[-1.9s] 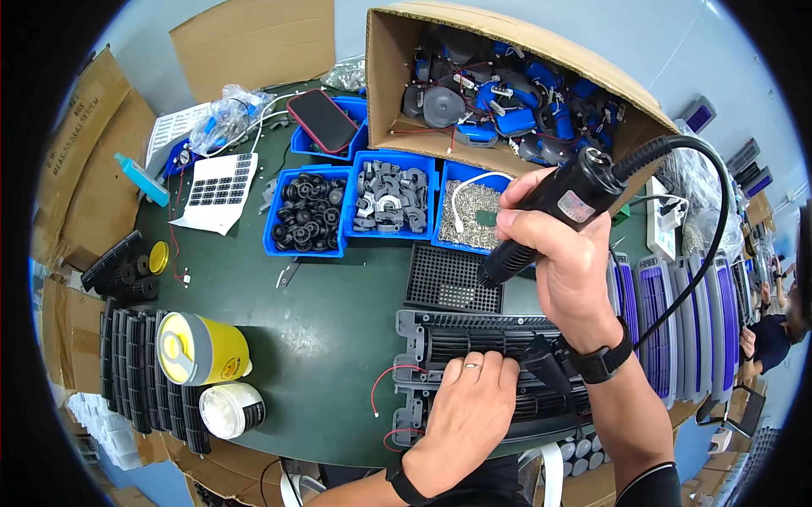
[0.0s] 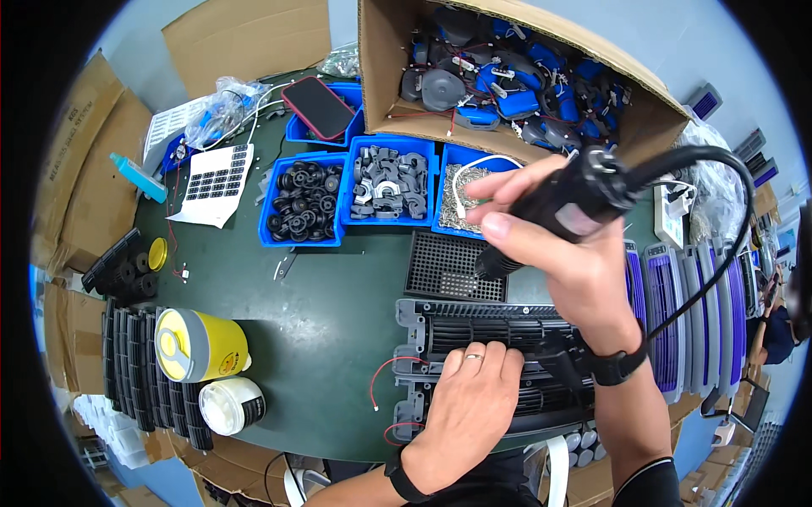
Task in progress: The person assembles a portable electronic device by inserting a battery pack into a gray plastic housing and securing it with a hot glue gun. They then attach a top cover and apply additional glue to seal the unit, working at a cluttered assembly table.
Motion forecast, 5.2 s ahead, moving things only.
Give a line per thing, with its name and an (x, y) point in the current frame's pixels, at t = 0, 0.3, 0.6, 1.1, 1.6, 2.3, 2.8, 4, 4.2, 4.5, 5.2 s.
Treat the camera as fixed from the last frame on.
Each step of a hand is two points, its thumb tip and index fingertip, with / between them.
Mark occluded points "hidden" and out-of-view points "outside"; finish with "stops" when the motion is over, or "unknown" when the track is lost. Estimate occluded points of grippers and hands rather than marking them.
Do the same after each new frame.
black corded electric screwdriver: (558, 212) (567, 255) (524, 263) (499, 268) (481, 281) (556, 226) (554, 222) (520, 317) (504, 324) (489, 308) (486, 356)
left hand: (497, 384)/(510, 360) (502, 383)/(507, 368) (501, 393)/(513, 358) (497, 397)/(514, 356) (499, 393)/(505, 373) (496, 385)/(508, 361) (496, 385)/(509, 362) (514, 382)/(520, 367) (517, 376)/(524, 360) (510, 385)/(529, 341) (525, 381)/(539, 349)
right hand: (488, 228)/(501, 195) (472, 308)/(495, 246) (416, 321)/(431, 275) (393, 329)/(401, 287) (391, 349)/(399, 316) (486, 262)/(499, 227) (498, 247)/(505, 212) (444, 373)/(466, 303) (431, 376)/(448, 314) (413, 355)/(427, 303) (422, 405)/(435, 334)

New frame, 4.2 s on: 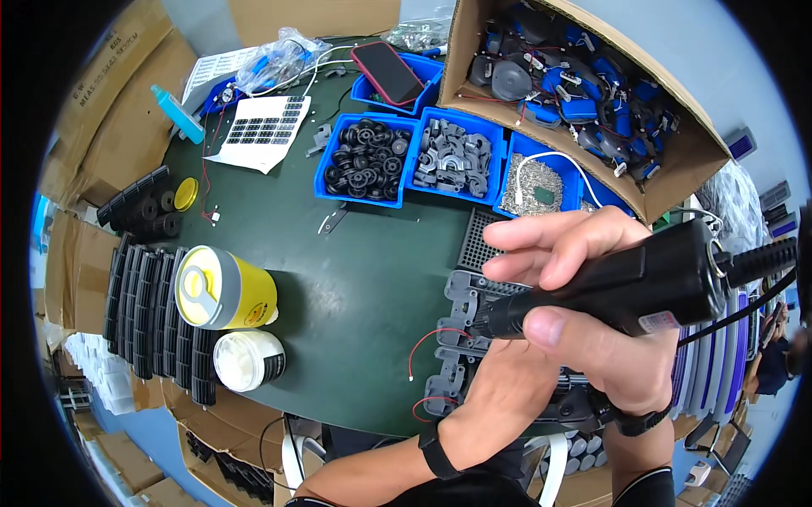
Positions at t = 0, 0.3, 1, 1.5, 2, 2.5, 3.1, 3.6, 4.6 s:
black corded electric screwdriver: (606, 289) (587, 277) (584, 318) (581, 337) (568, 333) (568, 290) (641, 229) (612, 221) (609, 220)
gray fan housing with black rotor: (554, 395) (554, 395) (554, 395) (554, 395) (554, 395) (520, 399) (532, 389) stops
left hand: (550, 364)/(559, 349) (539, 373)/(565, 332) (556, 370)/(575, 340) (555, 361)/(565, 346) (557, 365)/(563, 349) (435, 391)/(414, 353) (469, 393)/(457, 356) (474, 404)/(445, 331) (478, 401)/(448, 341)
right hand: (531, 334)/(558, 275) (507, 315)/(531, 265) (512, 365)/(535, 295) (500, 355)/(523, 311) (490, 365)/(495, 325) (478, 333)/(488, 290) (579, 244)/(600, 198) (561, 222)/(575, 209) (556, 212)/(575, 206)

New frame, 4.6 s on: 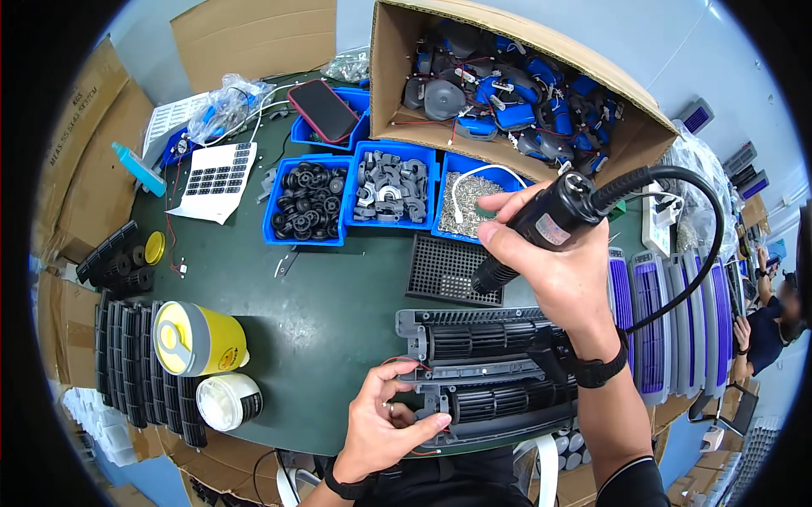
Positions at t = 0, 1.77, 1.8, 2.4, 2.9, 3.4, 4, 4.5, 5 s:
black corded electric screwdriver: (539, 228) (525, 406) (525, 406) (579, 246) (536, 223) (531, 225) (603, 463) (555, 465) (524, 478)
gray fan housing with black rotor: (501, 402) (479, 427) (479, 427) (499, 415) (499, 410) (499, 412) (498, 424) (489, 436) (457, 429)
left hand: (446, 417)/(409, 364) (451, 406)/(419, 354) (451, 406)/(419, 354) (447, 409)/(416, 359) (449, 412)/(418, 361) (448, 410)/(419, 360) (447, 396)/(420, 352) (452, 396)/(421, 350) (451, 397)/(422, 346)
right hand: (482, 230)/(502, 221) (426, 412)/(454, 393) (425, 411)/(453, 392) (542, 197)/(552, 190) (488, 196)/(500, 190) (476, 200)/(491, 197) (619, 461)/(594, 421) (500, 466)/(513, 430) (438, 484)/(466, 464)

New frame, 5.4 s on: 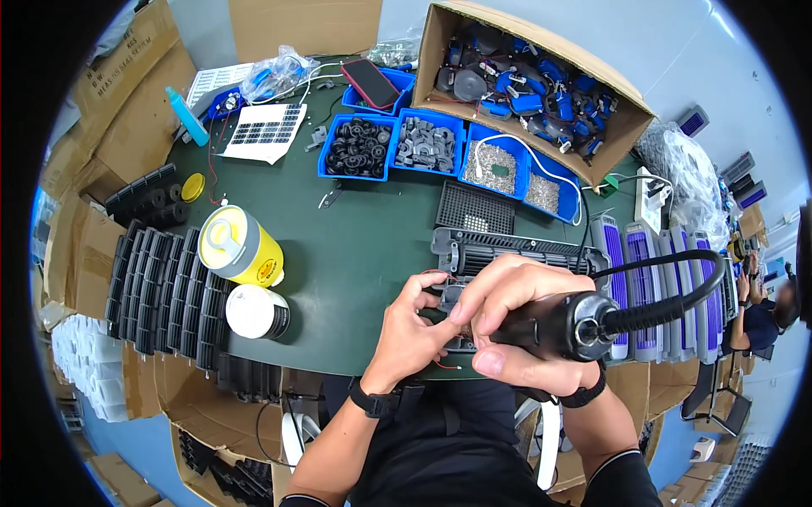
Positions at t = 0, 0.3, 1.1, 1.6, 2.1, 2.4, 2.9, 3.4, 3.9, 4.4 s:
black corded electric screwdriver: (543, 327) (615, 317) (580, 339) (525, 335) (531, 337) (615, 321) (620, 287) (486, 228) (567, 179) (630, 251)
gray fan housing with black rotor: (518, 255) (518, 255) (518, 255) (518, 255) (518, 255) (518, 255) (518, 255) (494, 263) (548, 227) (584, 231)
gray fan housing with black rotor: (463, 317) (497, 319) (495, 323) (487, 315) (503, 308) (526, 322) (514, 325) (480, 321) (480, 295) (528, 221)
left hand: (465, 317)/(443, 272) (465, 314)/(442, 275) (463, 317)/(442, 280) (464, 317)/(444, 277) (466, 316)/(443, 277) (467, 315)/(448, 280) (438, 311)/(427, 282) (399, 295)/(387, 283) (445, 254)/(367, 165) (582, 183)/(534, 66)
right hand: (474, 367)/(484, 330) (563, 347)/(565, 304) (524, 354)/(548, 327) (475, 369)/(489, 295) (462, 351)/(533, 285) (562, 312)/(639, 242) (593, 274)/(608, 281) (491, 239)/(481, 228) (578, 204)/(583, 179) (604, 242)/(620, 242)

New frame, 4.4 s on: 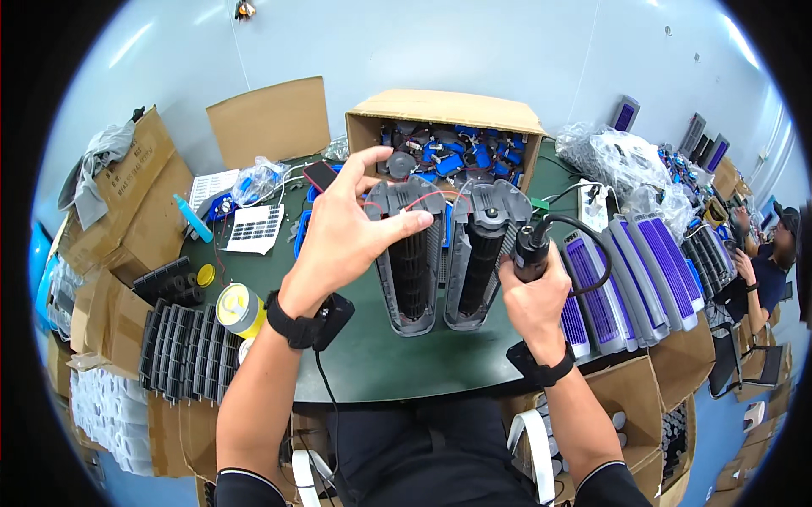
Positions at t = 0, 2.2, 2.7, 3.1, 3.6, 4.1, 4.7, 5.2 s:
black corded electric screwdriver: (528, 256) (546, 306) stops
gray fan housing with black rotor: (482, 253) (476, 257) (486, 271) (492, 258) stops
blue battery pack on gray cap: hidden hidden hidden hidden hidden hidden (554, 228) (457, 387)
left hand: (428, 221)/(387, 155) (399, 315)/(384, 305) (435, 313)/(417, 272) (388, 202)/(380, 177) (407, 177)/(403, 162) (401, 171)/(396, 158) (352, 324)/(350, 309) (444, 433)/(428, 360)
right hand: (505, 257)/(521, 253) (485, 327)/(501, 290) (460, 315)/(474, 283) (536, 236)/(531, 204) (472, 197)/(477, 192) (483, 180)/(488, 173) (572, 229)/(568, 231) (481, 395)/(473, 378)

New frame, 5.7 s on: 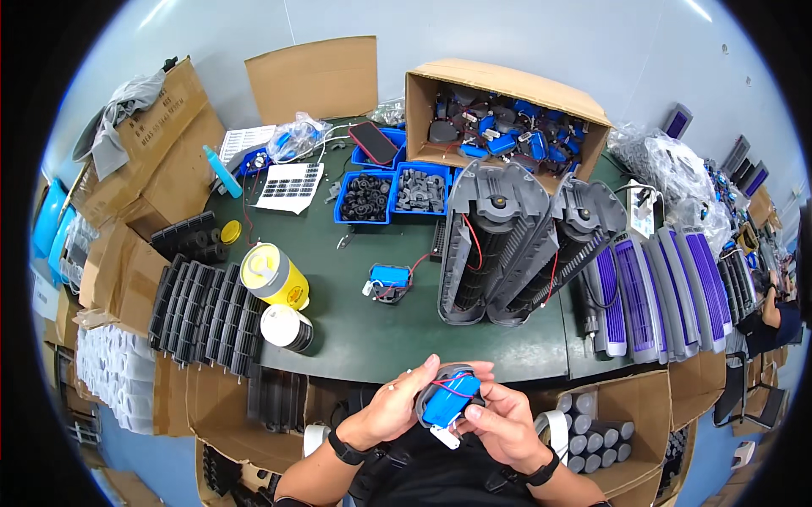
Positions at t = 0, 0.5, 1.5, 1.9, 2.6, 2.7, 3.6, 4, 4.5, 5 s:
blue battery pack on gray cap: (449, 397) (452, 396) (440, 377) (442, 379) (439, 365) (436, 365) (442, 371) (447, 372) stops
left hand: (430, 350)/(483, 368) (435, 351)/(476, 375) (420, 341)/(461, 356) (418, 346)/(453, 358) (414, 338)/(446, 336) (415, 342)/(441, 333) (423, 354)/(447, 329) (434, 359)/(456, 331) (426, 356)/(457, 333) (419, 343)/(459, 328)
right hand: (471, 408)/(455, 389) (469, 391)/(483, 365) (434, 409)/(456, 368) (444, 389)/(459, 359) (463, 378)/(468, 360) (467, 371)/(472, 357) (462, 381)/(463, 373) (470, 372)/(474, 366) (471, 374)/(477, 373) (474, 367)/(481, 366)

